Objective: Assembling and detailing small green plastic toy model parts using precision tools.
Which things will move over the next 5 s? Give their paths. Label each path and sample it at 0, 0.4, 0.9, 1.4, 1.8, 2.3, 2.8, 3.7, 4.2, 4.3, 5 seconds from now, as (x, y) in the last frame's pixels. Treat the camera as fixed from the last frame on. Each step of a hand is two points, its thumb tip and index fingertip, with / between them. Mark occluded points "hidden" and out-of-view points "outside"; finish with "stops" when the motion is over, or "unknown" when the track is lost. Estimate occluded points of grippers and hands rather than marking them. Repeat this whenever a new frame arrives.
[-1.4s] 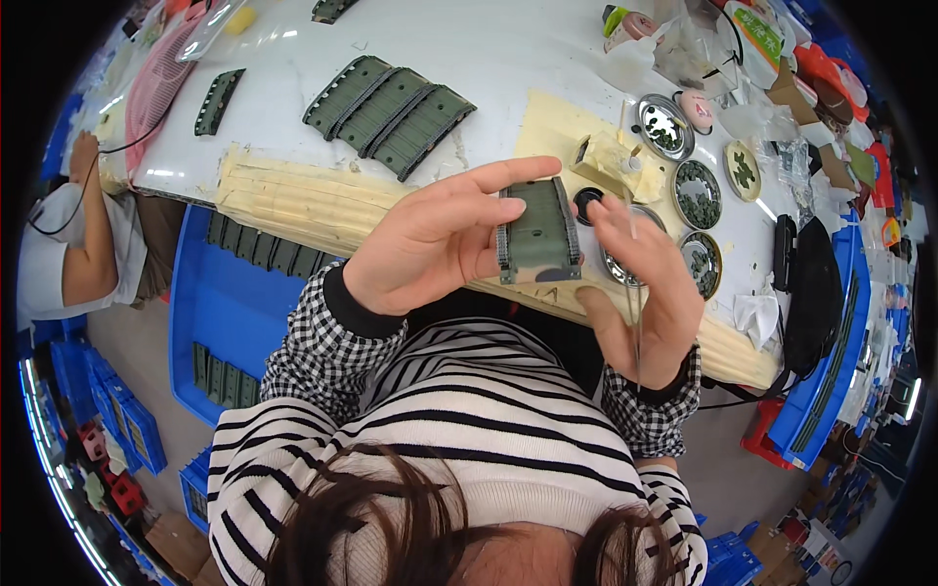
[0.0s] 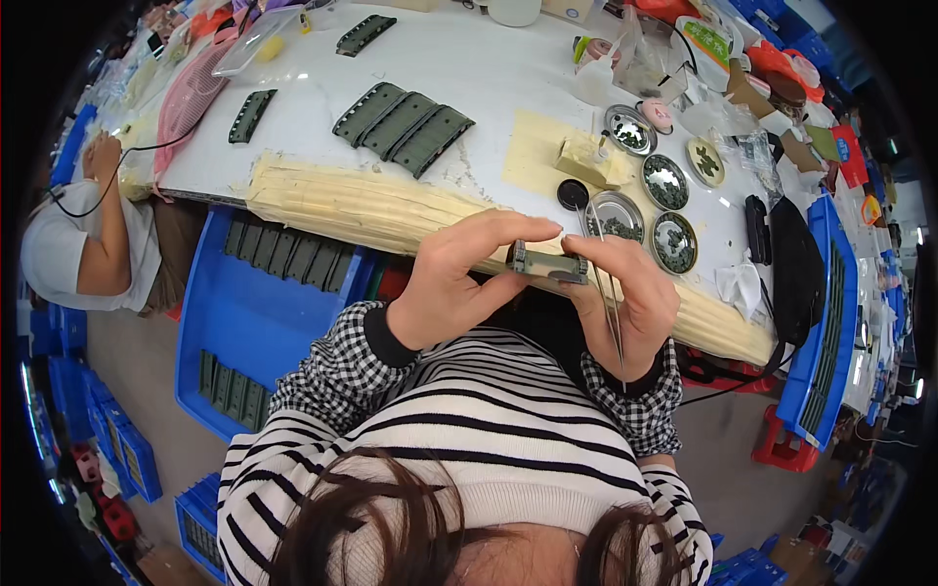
green toy tank hull: (548, 264) (541, 192) (545, 184) (549, 178) (550, 177) (550, 176) (549, 180) (506, 187) (505, 206) (515, 219) (478, 191)
metal tweezers: (608, 297) (631, 298) (634, 282) (636, 272) (637, 271) (638, 268) (635, 271) (673, 166) (705, 173) (711, 192) (587, 256)
left hand: (526, 271)/(551, 226) (528, 193)/(537, 167) unknown
right hand: (567, 278)/(579, 240) (575, 291)/(611, 240) (576, 274)/(592, 223) (580, 265)/(592, 215) (578, 267)/(591, 215) (581, 263)/(591, 215) (581, 261)/(588, 216) (668, 175)/(672, 173) (690, 176)/(696, 176) (675, 189)/(682, 189) (585, 248)/(588, 231)

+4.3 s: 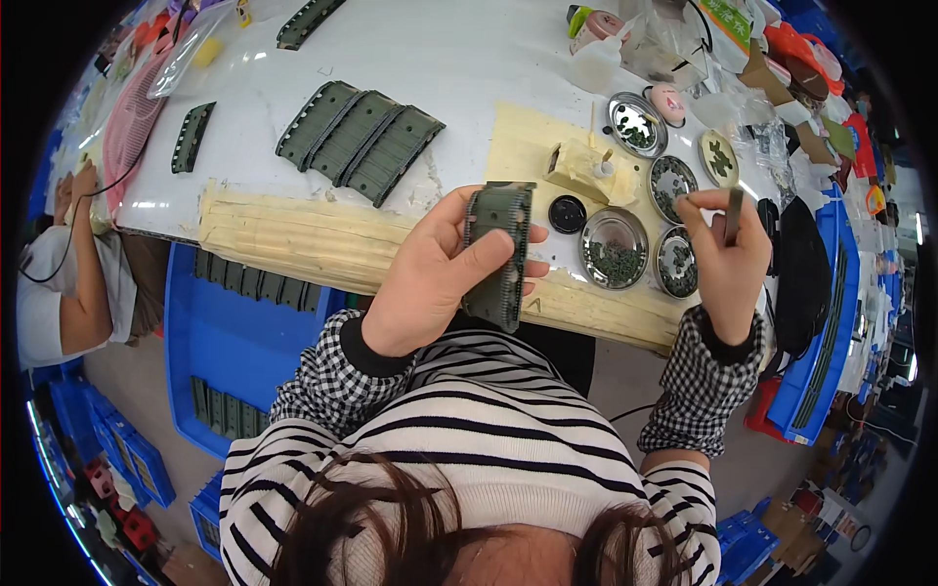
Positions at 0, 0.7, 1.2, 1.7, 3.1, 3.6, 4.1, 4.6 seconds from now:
green toy tank hull: (500, 255) (454, 227) (526, 300) (501, 275) (516, 284) (529, 276) (538, 298) (520, 280)
metal tweezers: (733, 215) (584, 286) (561, 348) (586, 338) (566, 346) (694, 249) (604, 324) (564, 331)
left hand: (509, 229)/(507, 192) (440, 199)/(464, 190) (530, 277)/(553, 278) (517, 280)/(521, 281) (515, 298)/(500, 192) (537, 279)/(539, 209) (552, 268)/(570, 277) (528, 274)/(548, 233)
right hand: (691, 206)/(699, 207) (582, 274)/(586, 259) (550, 281)/(560, 267) (536, 294)/(538, 272) (574, 290)/(563, 255) (682, 253)/(690, 245) (573, 285)/(586, 272) (576, 273)/(577, 245)

